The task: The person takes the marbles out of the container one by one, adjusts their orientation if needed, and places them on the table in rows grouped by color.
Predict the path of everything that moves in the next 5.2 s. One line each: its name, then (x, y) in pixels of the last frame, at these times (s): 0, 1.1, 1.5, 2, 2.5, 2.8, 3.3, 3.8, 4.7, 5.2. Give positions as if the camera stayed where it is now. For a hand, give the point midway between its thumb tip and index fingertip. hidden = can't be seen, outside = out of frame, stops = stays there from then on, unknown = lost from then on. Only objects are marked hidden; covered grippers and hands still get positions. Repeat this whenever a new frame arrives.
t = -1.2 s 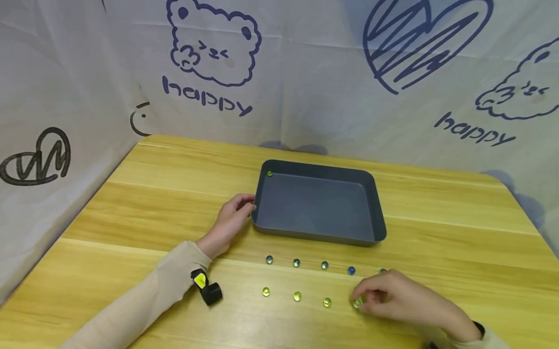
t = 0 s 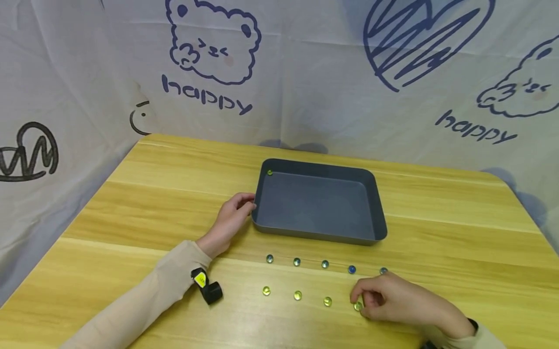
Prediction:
right hand: (352, 301) (352, 299) (356, 297) (367, 272) (354, 193) (331, 163) (298, 159) (282, 175) (269, 174) (281, 165)

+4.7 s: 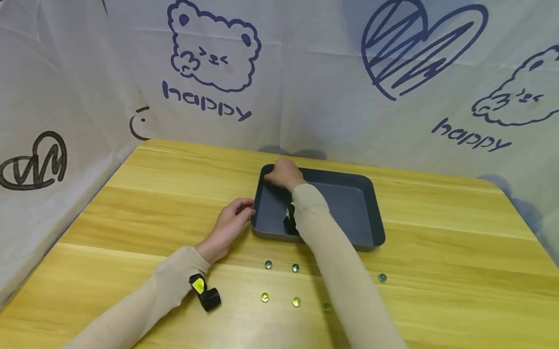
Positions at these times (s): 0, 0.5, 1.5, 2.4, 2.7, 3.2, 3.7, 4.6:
yellow-green glass marble: hidden hidden (312, 183) (338, 248) (347, 265) (391, 301) (395, 313) (392, 314)
right hand: (268, 179) (280, 170) (309, 183) (333, 245) (343, 261) (384, 293) (387, 303) (385, 307)

